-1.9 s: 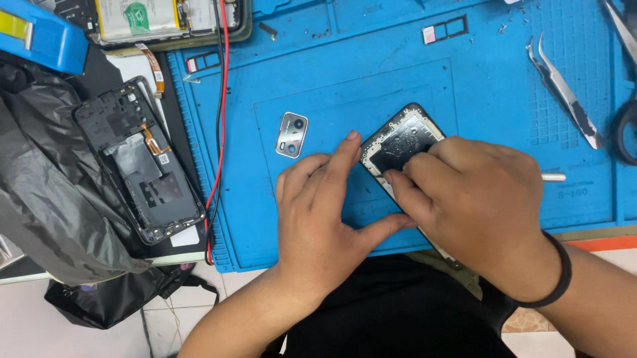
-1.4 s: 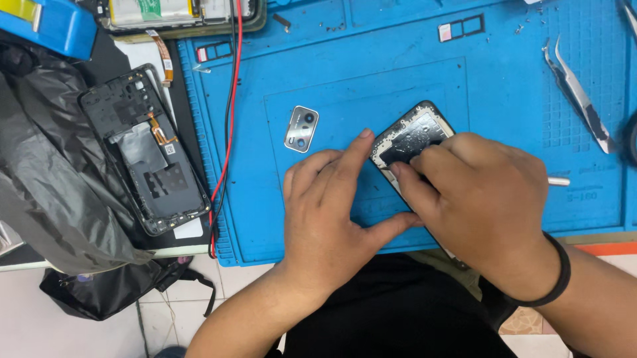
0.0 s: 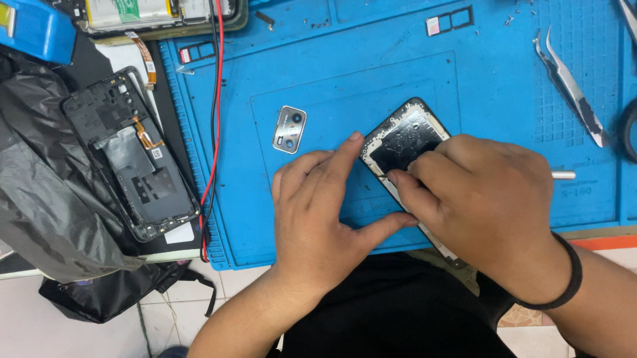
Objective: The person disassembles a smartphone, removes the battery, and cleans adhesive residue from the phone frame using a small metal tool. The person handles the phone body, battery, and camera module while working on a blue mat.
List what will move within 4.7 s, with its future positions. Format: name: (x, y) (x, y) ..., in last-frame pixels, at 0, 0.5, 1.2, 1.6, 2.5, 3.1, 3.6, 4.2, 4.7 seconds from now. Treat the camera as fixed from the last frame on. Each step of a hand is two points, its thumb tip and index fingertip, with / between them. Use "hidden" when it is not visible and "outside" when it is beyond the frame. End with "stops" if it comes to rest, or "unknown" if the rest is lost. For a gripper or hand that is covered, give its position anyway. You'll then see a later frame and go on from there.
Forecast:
phone frame with black and silver panel: (422, 180) (421, 180) (426, 179) (425, 178) (428, 180) (431, 185) stops
silver metal scraping tool: (560, 175) (579, 169) (550, 157) (555, 160) (570, 194) (582, 221) (600, 252) (610, 275) (612, 282)
left hand: (412, 223)/(356, 136) (408, 222)/(360, 190) (415, 224)/(332, 136) (411, 221)/(337, 136) (426, 241)/(365, 150) (438, 258)/(391, 167) (438, 249)/(390, 167) (438, 251)/(391, 168) (437, 258)/(392, 169)
right hand: (395, 178)/(427, 185) (408, 183)/(435, 178) (391, 172)/(411, 174) (388, 176)/(414, 176) (401, 193)/(422, 193) (411, 208)/(430, 207) (420, 223)/(443, 226) (432, 235)/(451, 236) (436, 251)/(457, 249)

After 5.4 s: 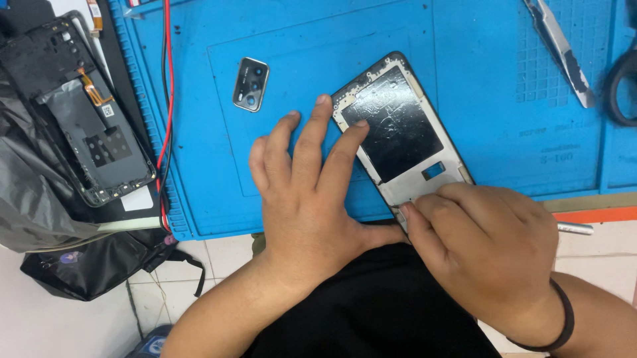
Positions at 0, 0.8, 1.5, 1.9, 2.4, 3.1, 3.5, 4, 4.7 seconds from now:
phone frame with black and silver panel: (405, 146) (408, 146) (403, 150) (402, 153) (398, 117) (397, 117) (398, 116) (393, 116) (392, 112)
silver metal scraping tool: (571, 228) (584, 247) (433, 221) (603, 194) (603, 194) (603, 194) (603, 194) (603, 194) (565, 167)
left hand: (417, 223)/(359, 128) (414, 231)/(360, 129) (393, 240)/(401, 181) (381, 232)/(400, 222) (252, 168)/(222, 166) (327, 158)/(347, 127) (344, 158)/(372, 136) (231, 163)/(200, 159) (400, 218)/(374, 150)
right hand: (405, 213)/(426, 213) (411, 230)/(432, 227) (444, 227)/(465, 217) (433, 250)/(446, 183) (429, 219)/(447, 154) (423, 213)/(445, 156) (424, 212)/(446, 156) (453, 192)/(447, 153) (392, 172)/(415, 178)

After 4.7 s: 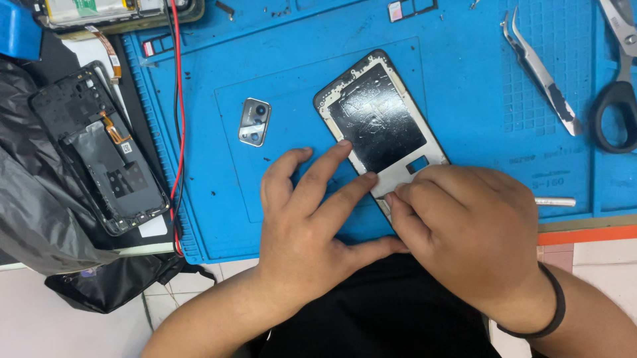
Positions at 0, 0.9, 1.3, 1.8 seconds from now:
silver metal scraping tool: (551, 201) (577, 243) (580, 247) (575, 218)
right hand: (390, 200)/(412, 205) (404, 231)/(422, 228) (412, 240)/(427, 235) (415, 240)/(431, 237)

